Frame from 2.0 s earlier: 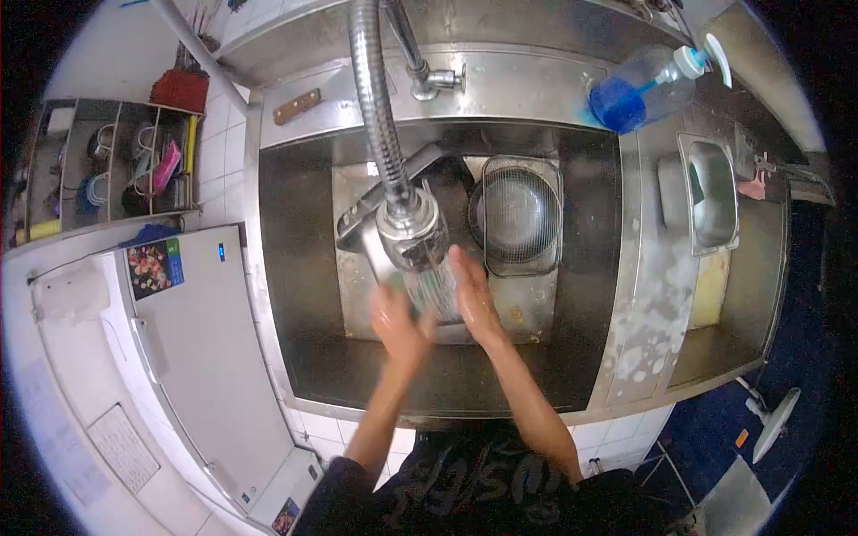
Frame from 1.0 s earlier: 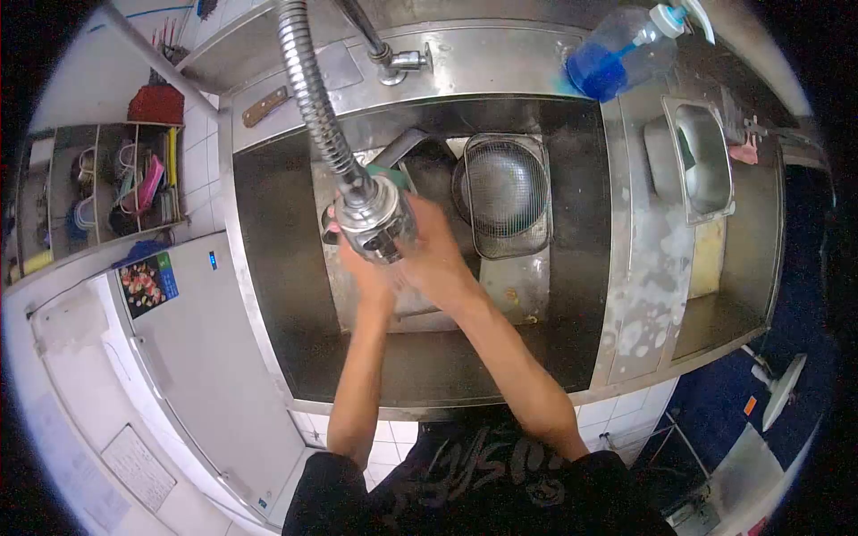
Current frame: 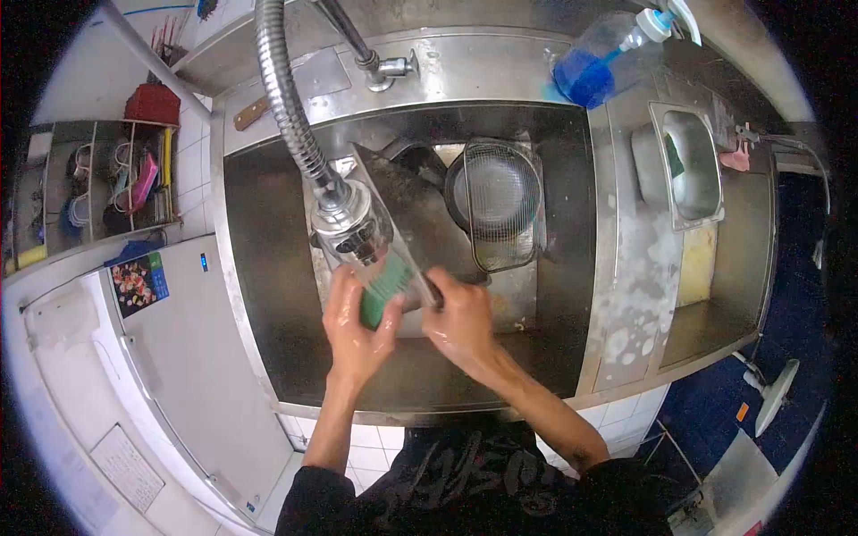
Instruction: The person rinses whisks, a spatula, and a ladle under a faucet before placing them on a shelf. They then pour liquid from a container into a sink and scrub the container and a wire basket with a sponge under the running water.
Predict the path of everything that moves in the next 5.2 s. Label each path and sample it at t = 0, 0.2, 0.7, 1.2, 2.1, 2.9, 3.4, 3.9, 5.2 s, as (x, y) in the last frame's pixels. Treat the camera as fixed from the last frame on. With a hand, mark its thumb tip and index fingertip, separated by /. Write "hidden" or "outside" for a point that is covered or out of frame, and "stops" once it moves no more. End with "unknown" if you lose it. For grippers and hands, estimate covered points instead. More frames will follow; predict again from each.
green scouring sponge: (383, 291) (336, 310) (365, 301) (422, 232) (400, 238) (385, 259) (370, 255) (433, 237) hidden
large deep steel pan: (416, 241) (414, 240) (416, 251) (424, 260) (439, 300) (466, 288) (477, 288) (458, 293) (467, 287)
left hand: (392, 295)/(375, 261) (357, 315)/(320, 286) (388, 301)/(357, 281) (441, 264)/(424, 234) (421, 257)/(401, 229) (406, 258)/(375, 243) (407, 270)/(393, 241) (431, 259)/(435, 233) (444, 293)/(444, 268)
right hand: (428, 293)/(432, 283) (389, 291)/(399, 281) (380, 230)/(400, 237) (470, 288)/(476, 268) (458, 325)/(463, 322) (458, 218)/(452, 212) (489, 244)/(450, 241) (525, 300)/(529, 297) (419, 242)/(428, 205)

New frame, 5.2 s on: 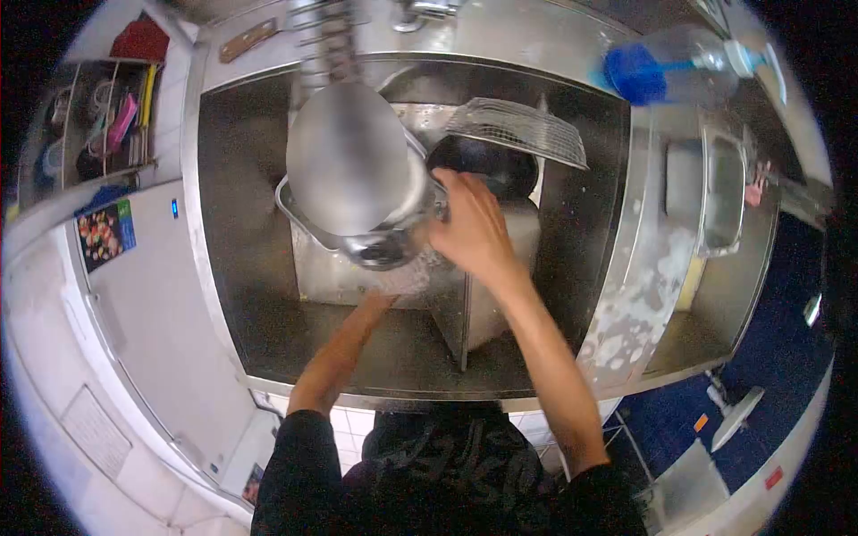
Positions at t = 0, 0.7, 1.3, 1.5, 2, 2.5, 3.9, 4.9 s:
green scouring sponge: hidden (406, 209) hidden hidden hidden hidden (438, 256) (415, 239)
large deep steel pan: (476, 275) (441, 284) (413, 268) (413, 273) (413, 271) (418, 277) (422, 273) (429, 234)
left hand: (434, 267)/(437, 240) (413, 230)/(425, 204) (447, 276)/(460, 258) (433, 240)/(440, 220) (444, 282)/(453, 266) (427, 275)/(435, 255) (437, 270)/(448, 251) (402, 260)/(416, 244)
right hand: (427, 216)/(442, 174) (438, 249)/(453, 219) (417, 214)/(427, 205) (421, 217)/(428, 203) (418, 220)/(426, 201) (425, 224)/(438, 210) (465, 318)/(476, 288) (497, 245)/(511, 231)

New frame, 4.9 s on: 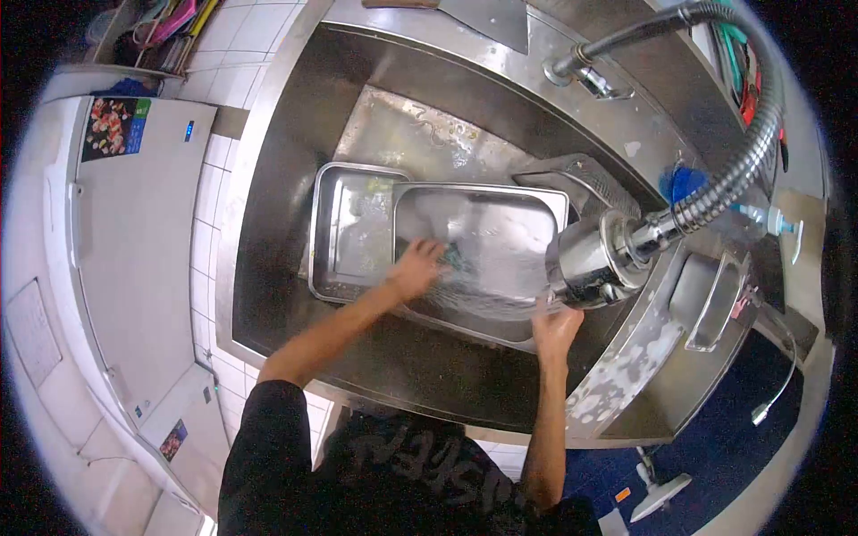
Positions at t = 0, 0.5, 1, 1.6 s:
green scouring sponge: (445, 257) (454, 246) (432, 282) (453, 231)
large deep steel pan: (480, 261) (481, 281) (475, 268) (475, 269)
left hand: (427, 272)/(444, 262) (438, 260)/(457, 252) (416, 277)/(431, 267) (442, 240)/(451, 224)
right hand: (539, 292)/(554, 284) (518, 325)/(527, 317) (476, 306)/(484, 300) (471, 311)/(479, 325)

